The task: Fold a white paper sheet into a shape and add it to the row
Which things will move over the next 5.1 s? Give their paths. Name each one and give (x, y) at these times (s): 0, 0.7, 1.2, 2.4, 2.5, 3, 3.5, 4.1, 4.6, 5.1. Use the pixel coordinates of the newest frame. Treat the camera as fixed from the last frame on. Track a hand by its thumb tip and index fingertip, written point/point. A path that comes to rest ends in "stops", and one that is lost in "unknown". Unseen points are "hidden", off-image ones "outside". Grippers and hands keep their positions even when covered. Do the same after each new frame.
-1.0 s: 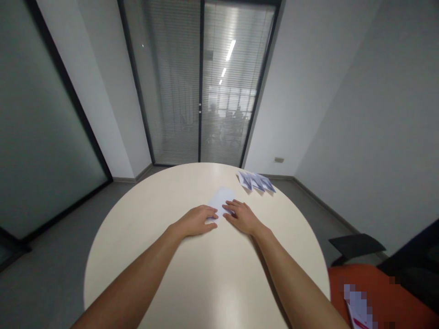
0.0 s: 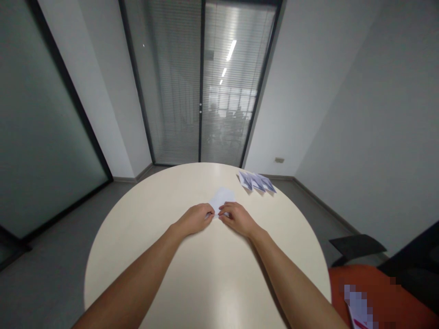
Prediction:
left hand: (213, 215)/(214, 216) (212, 214)/(213, 215) (213, 214)/(213, 213) (212, 214)/(213, 213) (214, 215)/(213, 212) (214, 216)/(212, 208) (213, 217)/(209, 201) (210, 218)/(209, 199) (211, 216)/(207, 199) (210, 216)/(206, 201)

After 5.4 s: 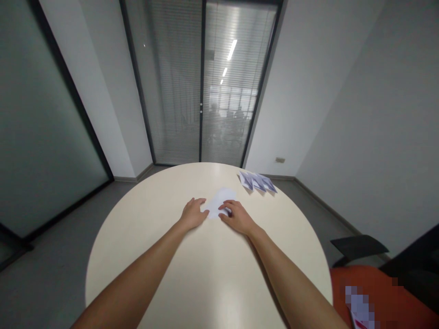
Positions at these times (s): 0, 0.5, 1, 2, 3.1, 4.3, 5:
left hand: (207, 212)/(205, 201) (212, 214)/(208, 203) (212, 213)/(208, 203) (216, 217)/(213, 218) (215, 218)/(215, 209) (217, 220)/(218, 220) (217, 217)/(218, 218)
right hand: (221, 215)/(219, 210) (220, 216)/(220, 208) (216, 216)/(220, 207) (226, 212)/(222, 208) (229, 220)/(218, 216) (225, 224)/(222, 218) (226, 217)/(224, 218)

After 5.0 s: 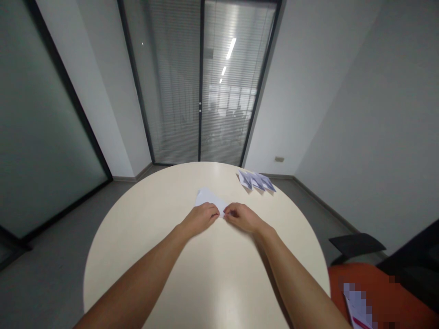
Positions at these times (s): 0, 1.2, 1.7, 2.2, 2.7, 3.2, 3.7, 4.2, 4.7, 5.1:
folded white paper sheet: (211, 201) (212, 200) (212, 201) (211, 201) (212, 202) (212, 201) (218, 206) (219, 213) (221, 213) (221, 209)
left hand: (217, 216)/(218, 217) (218, 218)/(220, 220) (217, 219)/(220, 219) (222, 222)/(222, 221) (218, 217)/(217, 218) (220, 219)/(218, 220) (212, 213)/(210, 214) (211, 219)/(211, 218) (215, 221)/(210, 221) (211, 217)/(206, 217)
right hand: (227, 216)/(224, 217) (225, 216)/(224, 207) (230, 217)/(224, 206) (230, 216)/(222, 209) (229, 216)/(222, 210) (229, 215)/(222, 211) (226, 221)/(219, 223) (232, 211)/(230, 200) (234, 209)/(233, 201) (240, 206)/(237, 205)

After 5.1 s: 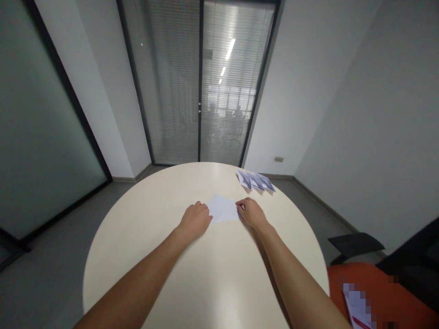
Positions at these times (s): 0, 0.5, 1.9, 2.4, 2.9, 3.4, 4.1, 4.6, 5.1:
left hand: (211, 217)/(206, 218) (214, 221)/(210, 220) (204, 212)/(208, 212) (204, 210)/(207, 202) (206, 211)/(213, 210) (211, 214)/(214, 212) (221, 215)/(214, 208) (209, 214)/(212, 206) (212, 217)/(219, 215)
right hand: (240, 206)/(237, 205) (238, 208)/(234, 207) (241, 209)/(236, 200) (241, 206)/(238, 198) (240, 206)/(237, 199) (217, 220)/(214, 207) (228, 212)/(229, 213) (228, 219)/(221, 214) (227, 219)/(223, 213)

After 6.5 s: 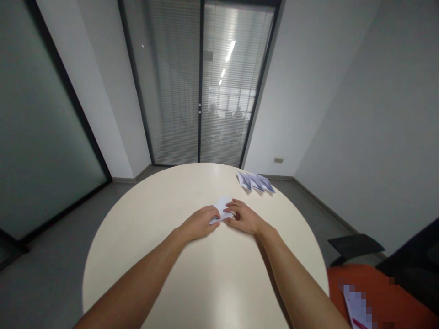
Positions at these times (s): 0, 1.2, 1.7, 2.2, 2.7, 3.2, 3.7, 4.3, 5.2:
folded white paper sheet: (220, 211) (219, 208) (223, 209) (222, 212) (222, 213) (216, 214) (221, 224) (223, 222) (229, 226)
left hand: (219, 222)/(220, 220) (207, 210)/(207, 202) (218, 221)/(222, 214) (222, 225)/(227, 222) (224, 225)/(225, 219) (214, 215)/(213, 209) (219, 223)/(224, 217) (220, 220)/(223, 219) (228, 234)/(230, 229)
right hand: (226, 220)/(224, 212) (234, 207)/(230, 204) (234, 209)/(230, 205) (227, 215)/(220, 205) (228, 214)/(221, 208) (225, 221)/(217, 220) (225, 214)/(217, 212) (229, 211)/(225, 208) (231, 210)/(225, 201)

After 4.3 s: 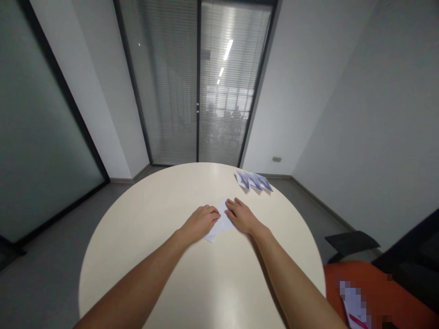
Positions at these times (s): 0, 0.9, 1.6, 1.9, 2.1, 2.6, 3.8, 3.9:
folded white paper sheet: (221, 222) (226, 226) (225, 227) (226, 227) (226, 226) (228, 229) (220, 217) (220, 218)
left hand: (217, 219)/(221, 219) (225, 234)/(227, 229) (224, 235)/(231, 223) (225, 235)/(229, 222) (223, 236)/(229, 223) (225, 237)/(230, 225) (214, 217)/(220, 214) (216, 218)/(220, 215)

